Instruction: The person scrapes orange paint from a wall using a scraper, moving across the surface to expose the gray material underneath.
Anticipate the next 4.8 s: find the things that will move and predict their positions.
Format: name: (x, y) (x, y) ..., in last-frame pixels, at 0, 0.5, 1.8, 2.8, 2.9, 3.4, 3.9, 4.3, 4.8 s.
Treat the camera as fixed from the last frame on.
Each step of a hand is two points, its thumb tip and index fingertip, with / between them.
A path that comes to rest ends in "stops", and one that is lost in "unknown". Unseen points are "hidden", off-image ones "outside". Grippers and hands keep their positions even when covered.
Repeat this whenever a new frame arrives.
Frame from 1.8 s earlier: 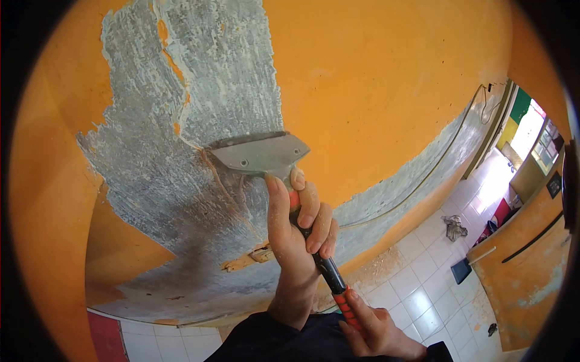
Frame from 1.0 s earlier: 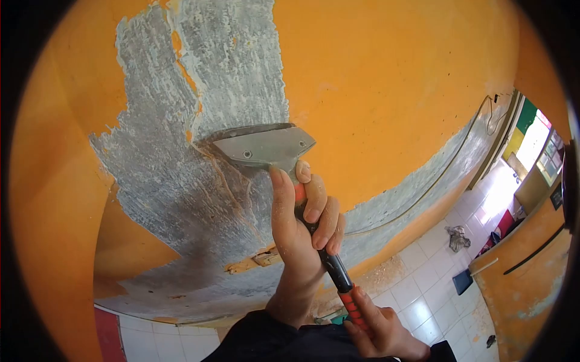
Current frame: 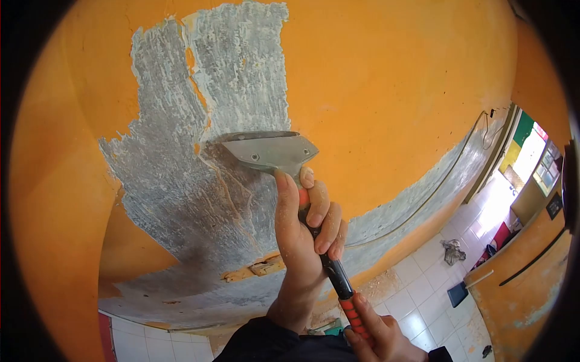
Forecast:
paint scraper with black and orange handle: (304, 197) (300, 194) (297, 169) (299, 154) (300, 156) (296, 142) (293, 123) (299, 129) (295, 111)
right hand: (356, 330)/(362, 290) (356, 324)/(359, 287) (356, 325)/(360, 283) (365, 327)/(369, 281) (365, 327)/(368, 280) (365, 325)/(372, 277) (369, 327)/(378, 274) (372, 329)/(379, 276) (373, 326)/(380, 270)

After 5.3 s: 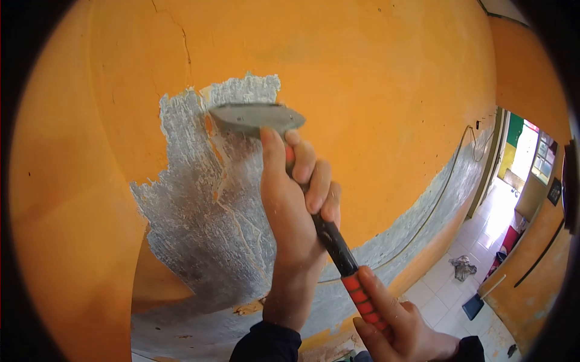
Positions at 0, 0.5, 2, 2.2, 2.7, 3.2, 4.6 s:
paint scraper with black and orange handle: (289, 157) (288, 145) (288, 132) (290, 140) (299, 156) (313, 291) (306, 291)
left hand: (258, 137)/(296, 145) (257, 125)/(295, 134) (258, 113)/(294, 124) (258, 112)/(295, 123) (268, 136)/(307, 143) (299, 281)/(321, 283) (307, 290)/(317, 299)
right hand: (364, 328)/(366, 270) (371, 317)/(366, 262) (379, 312)/(374, 252) unknown

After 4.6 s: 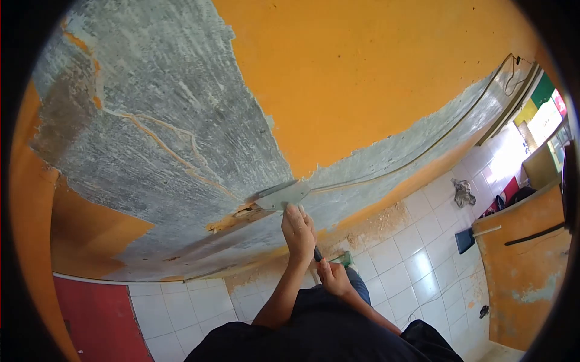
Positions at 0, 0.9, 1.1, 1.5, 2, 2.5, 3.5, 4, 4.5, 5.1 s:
paint scraper with black and orange handle: (292, 202) (292, 202) (292, 202) (293, 201) (292, 200) (292, 200) (296, 223) stops
left hand: (289, 207)/(303, 217) (290, 206)/(304, 219) (289, 206)/(302, 219) (291, 206)/(303, 219) (289, 205)/(304, 218) (290, 205)/(304, 218) (277, 213)/(302, 220) stops
right hand: (322, 263)/(320, 276) (322, 264)/(319, 278) (324, 263)/(324, 280) (324, 263)/(324, 283) (326, 262)/(325, 284) (325, 265)/(320, 278) (323, 284)/(321, 263) (324, 282)/(322, 261) stops

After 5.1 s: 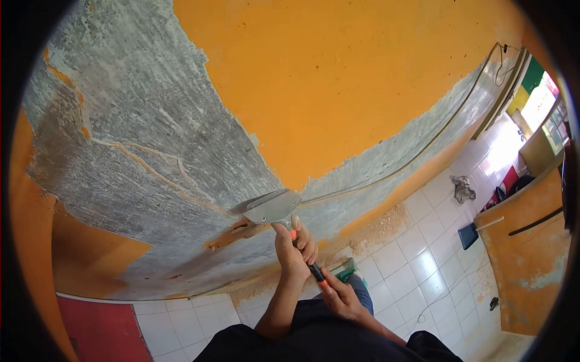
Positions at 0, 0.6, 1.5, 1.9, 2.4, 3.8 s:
right hand: (326, 290)/(323, 270) (328, 288)/(324, 268) (329, 287)/(325, 267) (331, 286)/(327, 266) (332, 288)/(328, 268) (332, 300)/(334, 277)

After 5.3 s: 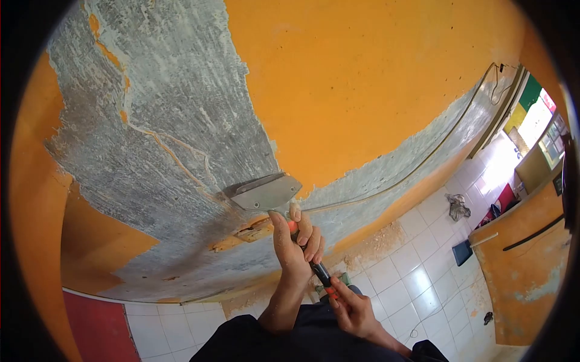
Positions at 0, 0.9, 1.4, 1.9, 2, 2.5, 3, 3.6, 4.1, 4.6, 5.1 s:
paint scraper with black and orange handle: (293, 227) (290, 222) (285, 218) (289, 218) (288, 221) (288, 213) (285, 207) (278, 198) (276, 197) (277, 196) (273, 193)
left hand: (267, 214)/(298, 219) (264, 211)/(297, 217) (259, 206)/(293, 211) (259, 205)/(293, 210) unknown
right hand: (333, 302)/(334, 277) (331, 302)/(333, 276) (335, 303)/(336, 276) (338, 305)/(340, 277) (339, 305)/(340, 276) (339, 305)/(342, 272) (344, 303)/(345, 271) (342, 305)/(344, 270) (341, 307)/(343, 270) stops

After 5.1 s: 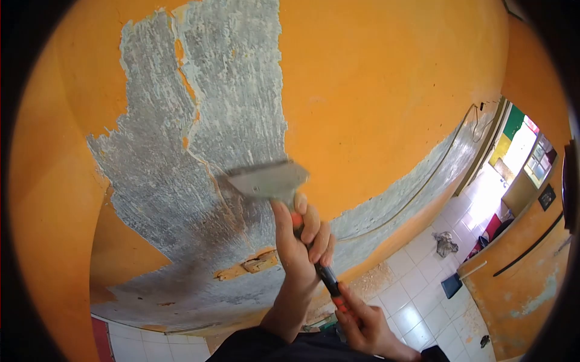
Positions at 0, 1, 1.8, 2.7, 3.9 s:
paint scraper with black and orange handle: (296, 221) (294, 198) (295, 181) (295, 173) (297, 163)
left hand: (269, 205)/(305, 211) (260, 179)/(302, 186) (258, 162)/(303, 169) (258, 148)/(306, 156) (256, 137)/(309, 144)
right hand: (340, 316)/(345, 283) (344, 309)/(343, 273) (354, 312)/(353, 269) (357, 312)/(357, 265) (357, 306)/(359, 256)

